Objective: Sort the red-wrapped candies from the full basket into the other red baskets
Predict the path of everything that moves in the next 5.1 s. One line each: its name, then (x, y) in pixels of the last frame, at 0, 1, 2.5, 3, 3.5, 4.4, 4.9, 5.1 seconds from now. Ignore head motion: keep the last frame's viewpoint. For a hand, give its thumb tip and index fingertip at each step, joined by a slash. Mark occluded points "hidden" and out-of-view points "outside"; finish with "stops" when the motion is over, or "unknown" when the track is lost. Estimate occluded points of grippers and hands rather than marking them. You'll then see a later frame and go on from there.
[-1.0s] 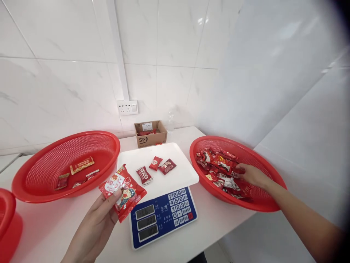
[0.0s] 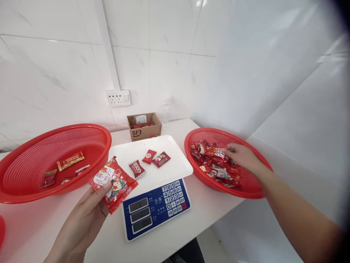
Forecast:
large red snack packet with cartoon couple: (113, 184) (108, 181) (120, 185) (119, 184) (119, 184) (108, 192) (114, 194) (121, 193)
red candy with white lettered label: (220, 152) (169, 159) (150, 170) stops
left hand: (115, 179)/(114, 166) (107, 178)/(109, 164) (124, 182)/(123, 166) unknown
right hand: (222, 149)/(229, 154) (167, 157)/(175, 160) (216, 176)/(204, 169) (233, 153)/(228, 142) (211, 169)/(211, 167) (146, 174)/(146, 157) (133, 169)/(132, 158) (141, 166)/(136, 154)

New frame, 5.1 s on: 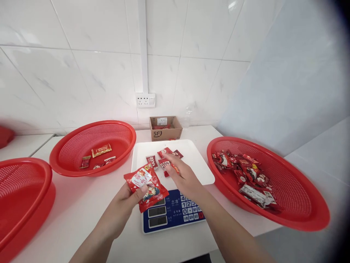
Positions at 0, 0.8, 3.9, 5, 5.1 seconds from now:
large red snack packet with cartoon couple: (146, 186) (241, 177) hidden (231, 181) (232, 180)
left hand: (148, 181)/(148, 168) (175, 178)/(171, 157) (112, 176)/(117, 164) (148, 158)/(151, 153) (152, 162)/(151, 155)
right hand: (166, 166)/(161, 154) (235, 175)/(247, 160) unknown

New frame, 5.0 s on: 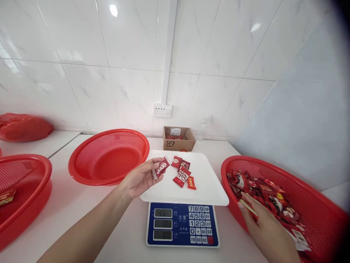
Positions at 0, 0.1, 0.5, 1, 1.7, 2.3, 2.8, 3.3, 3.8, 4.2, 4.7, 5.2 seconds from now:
large red snack packet with cartoon couple: (249, 207) (250, 205) (257, 208) stops
dark red candy with checkered end: (161, 168) (163, 171) (170, 181) (180, 197) (147, 172) (128, 159) stops
dark maroon candy packet: (185, 165) (185, 165) (185, 165) (185, 165) (185, 165) (185, 165) (185, 165) (185, 165) (185, 165) (184, 168) (184, 175) (183, 181)
red candy with white lettered label: (182, 176) (182, 176) (182, 176) (182, 176) (182, 176) (181, 173) (178, 173) (132, 152) (123, 165) stops
small red candy with yellow print: (191, 183) (191, 183) (191, 183) (191, 183) hidden hidden hidden (191, 179) (178, 179) hidden hidden hidden
left hand: (161, 166)/(164, 161) (165, 170)/(164, 163) (184, 208)/(204, 202) (177, 195)/(180, 184) (144, 159)/(142, 151) (180, 181)/(178, 175) (181, 180)/(181, 176) (138, 153)/(134, 152) (180, 179)/(181, 175) (144, 153)/(144, 156) (172, 176)/(172, 174) (181, 178)/(183, 177)
right hand: (241, 203)/(241, 194) (244, 201)/(242, 193) (196, 194)/(181, 186) (179, 197)/(176, 181) (187, 172)/(185, 163) (184, 174)/(182, 163) (180, 174)/(176, 168) (188, 180)/(186, 173) (178, 185)/(172, 170) (187, 172)/(181, 166) (183, 178)/(183, 174) (178, 182)/(177, 180)

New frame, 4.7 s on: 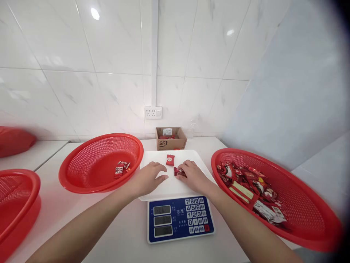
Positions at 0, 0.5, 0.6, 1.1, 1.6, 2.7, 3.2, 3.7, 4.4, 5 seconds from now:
small red candy with white oval: (170, 159) (170, 159) (170, 159) (170, 160) (169, 164) (92, 180) stops
dark maroon candy packet: (179, 172) (178, 177) (172, 175) (125, 172) hidden hidden hidden hidden hidden hidden
left hand: (167, 174)/(168, 172) (176, 175)/(177, 173) (168, 172)/(169, 171) (128, 171)/(126, 165) (143, 167)/(142, 162) (136, 167)/(134, 160) (153, 165)/(151, 155) (152, 170)/(153, 161) (148, 171)/(151, 163) (151, 172)/(155, 166)
right hand: (178, 175)/(177, 171) (174, 179)/(172, 178) (172, 175)/(170, 172) (172, 168)/(166, 162) (176, 165)/(169, 165) (229, 190)/(221, 180) (225, 181)/(222, 171) (220, 171)/(222, 167) (232, 166)/(233, 163) (232, 150)/(229, 147)

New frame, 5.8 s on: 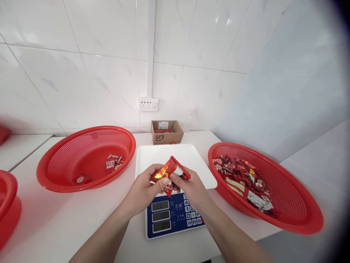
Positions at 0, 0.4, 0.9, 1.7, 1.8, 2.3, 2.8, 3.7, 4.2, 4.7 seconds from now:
red snack packet with gold character: (170, 175) (168, 179) (166, 173) (167, 172) (166, 173) (160, 172) (165, 173) (166, 179) (168, 179) (164, 181)
left hand: (169, 177)/(170, 171) (169, 178)/(166, 178) (166, 173)/(159, 161) (171, 177)/(158, 156) (173, 178)/(159, 156) (168, 175)/(156, 157) (171, 178)/(161, 160) (165, 176)/(162, 180) (166, 175)/(165, 179) (163, 175)/(157, 184)
right hand: (169, 173)/(169, 175) (172, 174)/(169, 178) (172, 171)/(168, 172) (173, 173)/(169, 180) (173, 172)/(170, 181) (168, 175)/(164, 184) (170, 175)/(168, 180) (168, 177)/(168, 183) (166, 181)/(172, 186) (166, 184)/(167, 188)

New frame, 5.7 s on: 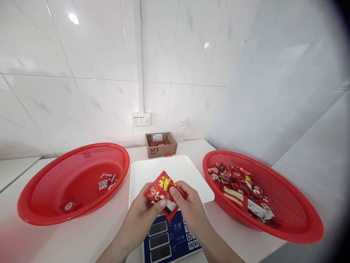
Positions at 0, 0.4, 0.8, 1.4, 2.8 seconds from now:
left hand: (166, 196)/(165, 186) (163, 197)/(161, 186) (161, 194)/(154, 178) (167, 199)/(165, 182) (166, 197)/(165, 177)
right hand: (169, 186)/(169, 194) (163, 199)/(159, 196) (161, 206)/(159, 204) (168, 193)/(161, 200) (169, 192)/(165, 206)

